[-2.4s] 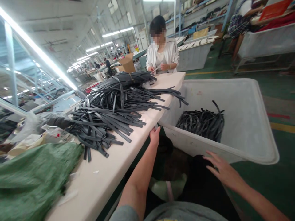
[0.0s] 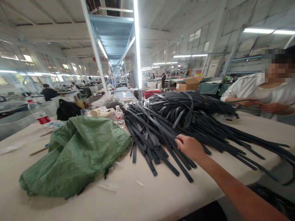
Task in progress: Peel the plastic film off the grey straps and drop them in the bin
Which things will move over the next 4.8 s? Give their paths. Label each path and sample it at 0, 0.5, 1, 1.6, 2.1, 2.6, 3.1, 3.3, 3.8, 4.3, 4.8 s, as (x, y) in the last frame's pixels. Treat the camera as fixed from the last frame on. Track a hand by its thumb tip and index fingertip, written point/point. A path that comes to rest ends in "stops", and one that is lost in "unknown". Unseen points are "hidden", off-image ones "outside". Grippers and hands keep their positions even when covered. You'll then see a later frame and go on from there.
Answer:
grey strap: (171, 136) outside outside outside outside outside outside outside outside outside outside
clear plastic film sleeve: hidden (196, 194) outside outside outside outside outside outside outside outside outside

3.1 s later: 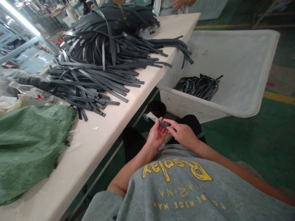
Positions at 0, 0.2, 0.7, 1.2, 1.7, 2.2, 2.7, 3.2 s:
grey strap: (170, 128) (176, 129) (171, 122) (165, 121) (170, 123) (161, 123) (163, 123) (186, 155)
clear plastic film sleeve: (151, 117) (148, 118) (147, 120) (152, 120) (155, 121) (158, 122) (161, 123) (177, 145)
left hand: (156, 120)/(160, 118) (153, 120)/(157, 118) (152, 119)/(155, 118) (154, 119)/(158, 117) (150, 118)/(153, 116) (154, 119)/(157, 118) (159, 120)/(168, 122) (166, 116)/(168, 115)
right hand: (169, 128)/(165, 122) (176, 128)/(170, 119) (168, 121)/(163, 113) (165, 119)/(160, 113) (191, 131)/(180, 126) (177, 128)/(172, 131) (170, 121)/(167, 124) (223, 118)/(212, 125)

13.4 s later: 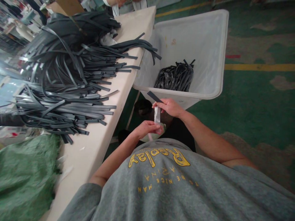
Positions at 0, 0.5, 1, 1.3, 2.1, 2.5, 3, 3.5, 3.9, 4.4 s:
grey strap: (160, 102) (162, 121) (158, 120) (156, 117) (157, 113) (156, 113) (156, 112) (155, 113) (154, 114) (156, 118)
clear plastic film sleeve: (157, 115) (144, 109) (146, 109) (139, 109) (144, 108) (142, 109) (148, 109) (148, 110) stops
left hand: (161, 125)/(161, 127) (145, 106)/(147, 108) (150, 110)/(152, 111) (144, 109)/(147, 108) (148, 109)/(151, 107) (147, 109)/(150, 107) (152, 110)/(155, 108) (146, 109)/(149, 107) (151, 111)/(154, 110) (152, 112)/(154, 112)
right hand: (156, 103)/(153, 106) (161, 122)/(164, 130) (154, 120)/(157, 128) (159, 117)/(156, 114) unknown

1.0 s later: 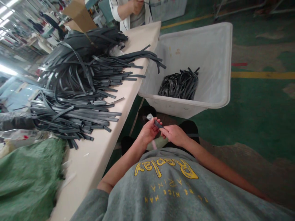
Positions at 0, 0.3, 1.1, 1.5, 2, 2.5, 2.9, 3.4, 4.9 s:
grey strap: (162, 129) (160, 126) (162, 121) (161, 122) (161, 120) (160, 122) (159, 123) (160, 127) (172, 146)
clear plastic film sleeve: (150, 117) (143, 117) (148, 116) (147, 117) (152, 117) (153, 118) (153, 119) (153, 121) (172, 146)
left hand: (154, 118)/(156, 119) (149, 117)/(151, 117) (152, 117)/(156, 115) (152, 117)/(154, 115) (156, 118)/(160, 116) (151, 117)/(153, 116) (155, 119)/(159, 118) (156, 121)/(159, 120) (169, 126)/(172, 124)
right hand: (159, 129)/(162, 137) (163, 127)/(161, 123) unknown

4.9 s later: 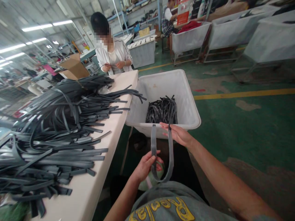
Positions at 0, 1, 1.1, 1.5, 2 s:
grey strap: (163, 180) (168, 180) (167, 167) (165, 162) (166, 96)
clear plastic film sleeve: (163, 180) (168, 180) (167, 171) (165, 167) (166, 101)
left hand: (155, 156)/(159, 152) (161, 164)/(165, 162) (156, 156)/(162, 150) (167, 163)/(171, 165) (147, 165)/(149, 162)
right hand: (169, 125)/(165, 127) (169, 123)/(163, 124) (165, 129)/(159, 132) (165, 141)/(159, 145) (163, 81)/(160, 84)

